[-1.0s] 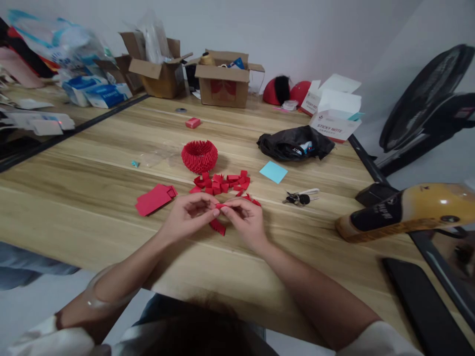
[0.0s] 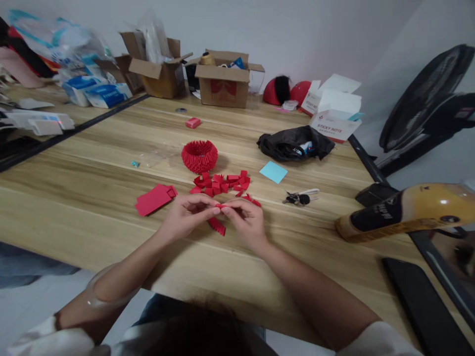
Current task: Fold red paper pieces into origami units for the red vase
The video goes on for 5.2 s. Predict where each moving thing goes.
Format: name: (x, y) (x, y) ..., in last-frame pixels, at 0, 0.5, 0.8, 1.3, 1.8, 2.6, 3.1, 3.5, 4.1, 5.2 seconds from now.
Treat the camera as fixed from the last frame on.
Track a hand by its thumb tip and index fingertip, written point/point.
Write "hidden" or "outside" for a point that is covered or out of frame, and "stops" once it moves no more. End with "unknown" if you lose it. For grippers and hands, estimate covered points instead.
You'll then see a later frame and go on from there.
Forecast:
small folded red paper unit: (220, 207) (221, 207) (221, 208) (209, 193) (213, 197) (217, 203) (218, 204) (218, 205) (218, 207) hidden
strip of nested red origami units: (217, 225) (217, 225) (217, 225) (220, 216) (233, 208) (235, 208) (236, 206) (235, 206) (231, 210) (224, 211)
left hand: (221, 212)/(220, 209) (221, 211)/(220, 209) (220, 213)/(221, 210) (209, 196)/(207, 191) (213, 200)/(211, 194) (216, 206)/(217, 201) (217, 205)/(220, 204) (218, 207)/(220, 206) (220, 209)/(221, 208) (217, 216)/(219, 215)
right hand: (223, 210)/(221, 211) (223, 211)/(219, 210) (223, 210)/(221, 215) (218, 219)/(208, 214) (223, 211)/(223, 206) (227, 209)/(224, 207) (226, 206)/(227, 205) (224, 206)/(226, 205) (220, 211)/(219, 209) (224, 209)/(221, 205)

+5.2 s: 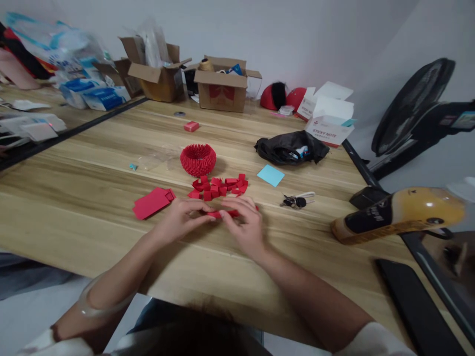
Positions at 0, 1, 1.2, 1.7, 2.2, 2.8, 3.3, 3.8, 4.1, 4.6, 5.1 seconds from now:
strip of nested red origami units: (223, 214) (226, 226) stops
red paper piece: hidden (221, 206) (217, 207) (217, 212) (209, 217) (206, 219) (210, 217) (218, 217) (215, 209) (218, 210) (218, 211)
left hand: (216, 219)/(218, 218) (218, 212)/(217, 214) (215, 210)/(213, 209) (214, 216)/(214, 215) (215, 211)/(207, 207) (215, 211)/(202, 208) (215, 212)/(203, 211) (218, 216)/(206, 215) (215, 209)/(203, 209) (219, 214)/(207, 213) (219, 215)/(207, 214)
right hand: (223, 212)/(220, 208) (224, 216)/(219, 214) (221, 219)/(215, 214) (216, 220)/(218, 211) (222, 219)/(214, 215) (223, 223)/(211, 224) (216, 214)/(216, 219) (225, 210)/(219, 207) (219, 217)/(213, 216) (221, 210)/(224, 213) (220, 210)/(225, 210)

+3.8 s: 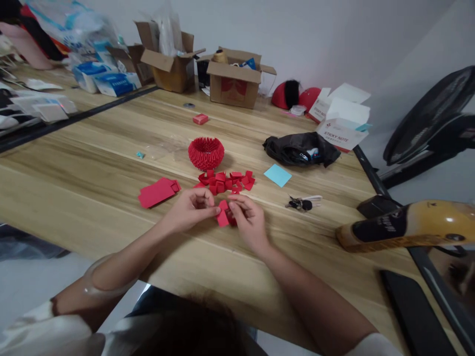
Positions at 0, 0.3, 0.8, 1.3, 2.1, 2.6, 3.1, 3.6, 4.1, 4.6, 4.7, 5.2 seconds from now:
left hand: (224, 211)/(211, 209) (221, 204)/(209, 203) (224, 210)/(213, 207) (224, 211)/(212, 208) (224, 211)/(216, 201) (222, 209)/(212, 200) (223, 204)/(211, 202) (221, 203)/(206, 202) (221, 204)/(206, 205) (222, 206)/(207, 208) (223, 207)/(206, 208) (225, 212)/(210, 212)
right hand: (230, 206)/(225, 202) (224, 213)/(218, 211) (227, 205)/(229, 209) (226, 206)/(231, 206) (227, 206)/(226, 206) (229, 207)/(226, 199) (232, 199)/(228, 203) (230, 201)/(228, 202) (227, 204)/(227, 205) (226, 206)/(228, 207) stops

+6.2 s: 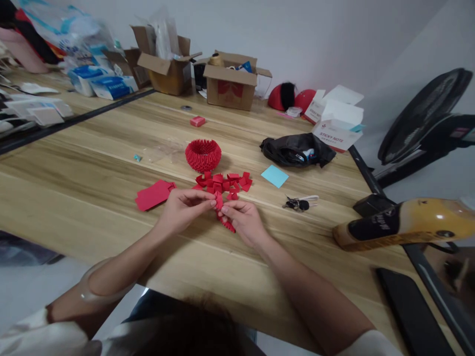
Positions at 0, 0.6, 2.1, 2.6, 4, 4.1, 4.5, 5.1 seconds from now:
left hand: (217, 205)/(216, 199) (222, 210)/(219, 207) stops
right hand: (222, 209)/(221, 210) (223, 206)/(225, 213) (221, 210)/(220, 214) (222, 212)/(222, 206) (229, 201)/(224, 207) stops

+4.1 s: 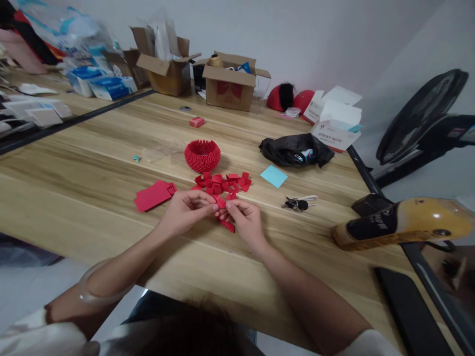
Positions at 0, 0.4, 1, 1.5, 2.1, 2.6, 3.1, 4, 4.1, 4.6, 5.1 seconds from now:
left hand: (220, 209)/(217, 206) (222, 211)/(217, 209) (221, 208)/(217, 207) (222, 209)/(218, 209) (221, 210)/(216, 207) (220, 208)/(216, 204) (220, 209)/(218, 208) (222, 215)/(222, 217) (222, 215)/(222, 217) (218, 213)/(221, 216) (221, 213)/(217, 215)
right hand: (226, 203)/(222, 209) (226, 201)/(224, 209) (225, 204)/(223, 208) (225, 205)/(223, 211) (224, 214)/(217, 215) (223, 213)/(219, 213) (220, 213)/(219, 217) (225, 204)/(225, 207) (225, 205)/(224, 208) (223, 207)/(221, 208) (222, 208)/(223, 211)

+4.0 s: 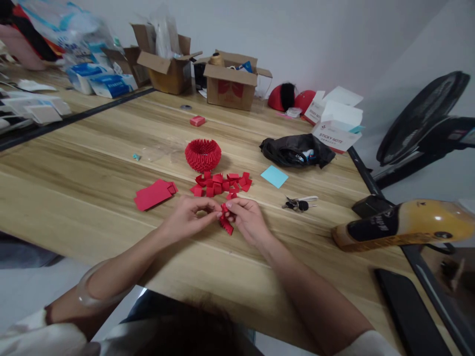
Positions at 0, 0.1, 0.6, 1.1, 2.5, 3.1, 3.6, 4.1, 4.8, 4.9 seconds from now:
strip of nested red origami units: (226, 225) (226, 225) (226, 225) (226, 225) (226, 225) (226, 225) (228, 218) (227, 213) (226, 206) (227, 206)
left hand: (222, 215)/(221, 217) (222, 215)/(222, 217) (218, 213)/(221, 216) (221, 213)/(217, 215) (222, 211)/(220, 210) (221, 209)/(220, 209) (222, 218)/(223, 212) (220, 214)/(222, 214) (220, 208)/(212, 206) (220, 208)/(211, 207)

